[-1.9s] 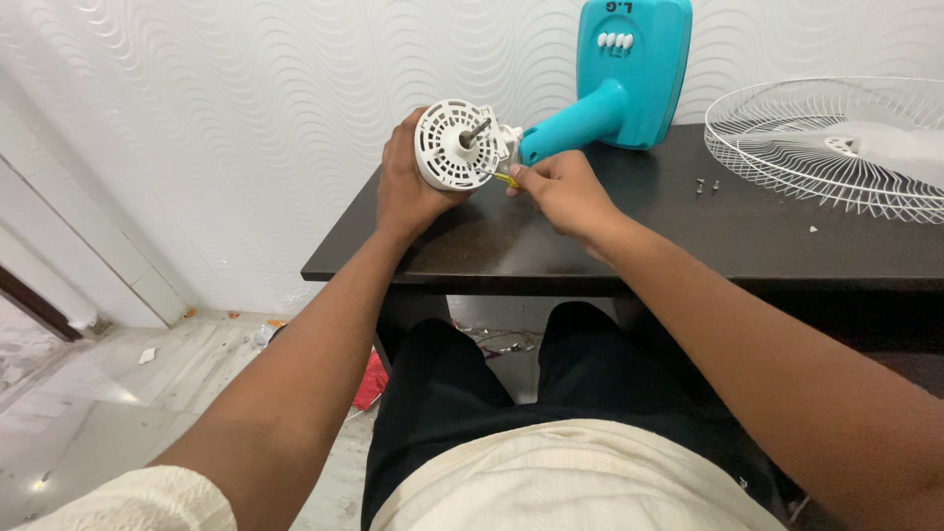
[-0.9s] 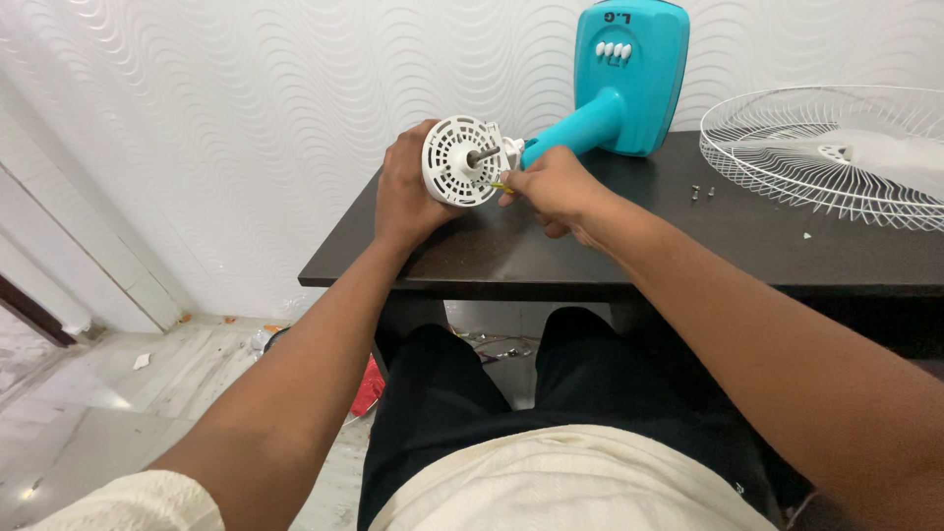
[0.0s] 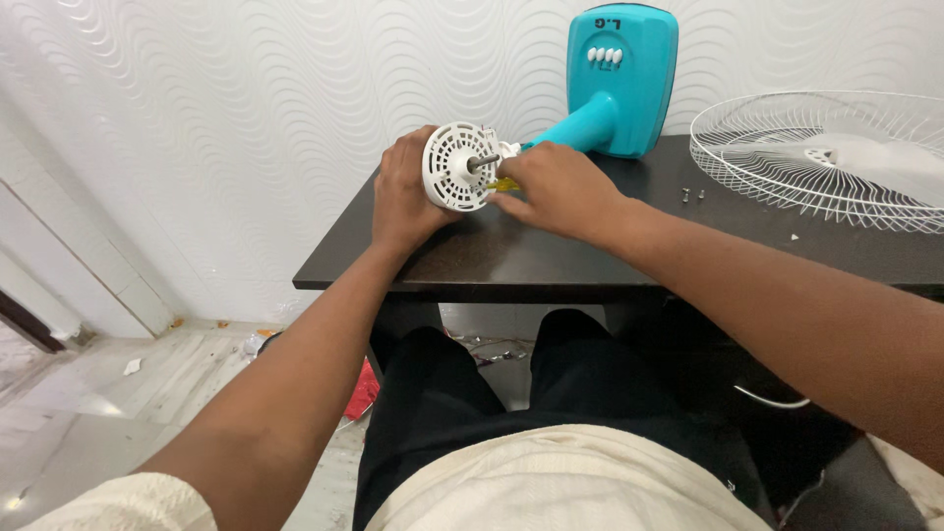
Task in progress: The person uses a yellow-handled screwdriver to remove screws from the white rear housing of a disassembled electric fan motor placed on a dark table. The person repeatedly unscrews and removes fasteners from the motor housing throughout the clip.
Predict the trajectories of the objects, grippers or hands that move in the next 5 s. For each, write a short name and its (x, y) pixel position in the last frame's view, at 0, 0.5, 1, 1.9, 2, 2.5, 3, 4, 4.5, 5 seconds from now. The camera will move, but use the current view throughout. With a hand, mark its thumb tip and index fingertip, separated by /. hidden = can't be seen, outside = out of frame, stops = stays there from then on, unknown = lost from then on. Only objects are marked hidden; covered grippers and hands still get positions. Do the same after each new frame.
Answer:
right hand: (492, 199)/(509, 189) (499, 200)/(490, 188) (497, 198)/(499, 188) (504, 194)/(492, 186) (490, 197)/(504, 187) (502, 195)/(493, 184) (511, 197)/(496, 183) (500, 189)/(518, 195) (500, 196)/(513, 194) (515, 197)/(504, 188)

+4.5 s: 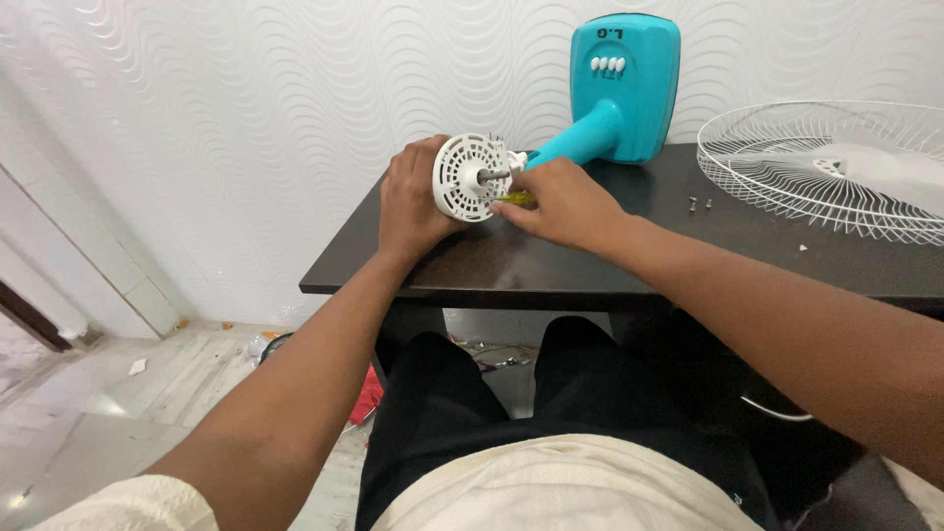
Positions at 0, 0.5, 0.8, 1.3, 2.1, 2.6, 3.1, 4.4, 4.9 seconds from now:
right hand: (505, 204)/(517, 202) (520, 206)/(509, 197) (504, 201)/(517, 204) (509, 213)/(510, 195) (512, 211)/(523, 200) (518, 207)/(498, 196) (501, 196)/(513, 195) stops

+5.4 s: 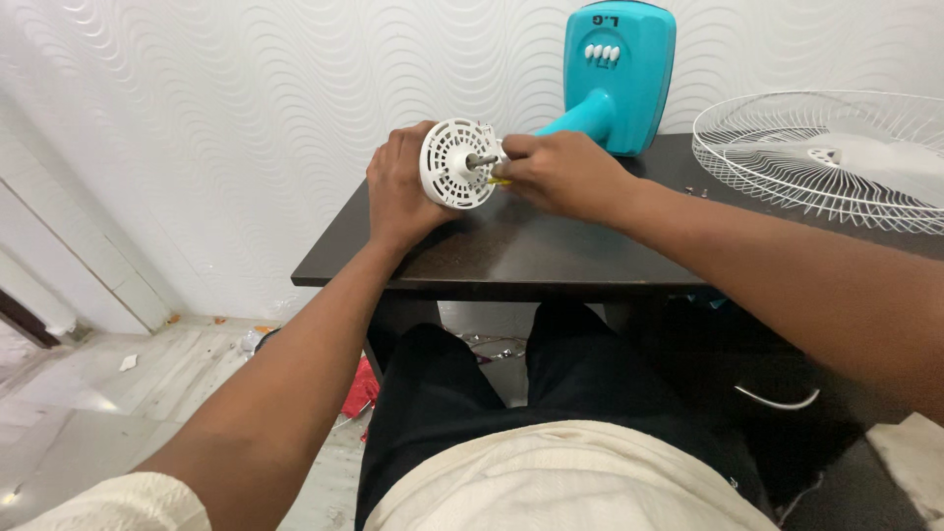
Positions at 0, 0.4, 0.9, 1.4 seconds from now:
right hand: (506, 197)/(496, 178) (492, 176)/(507, 172) (494, 187)/(516, 179) (496, 185)/(517, 170)

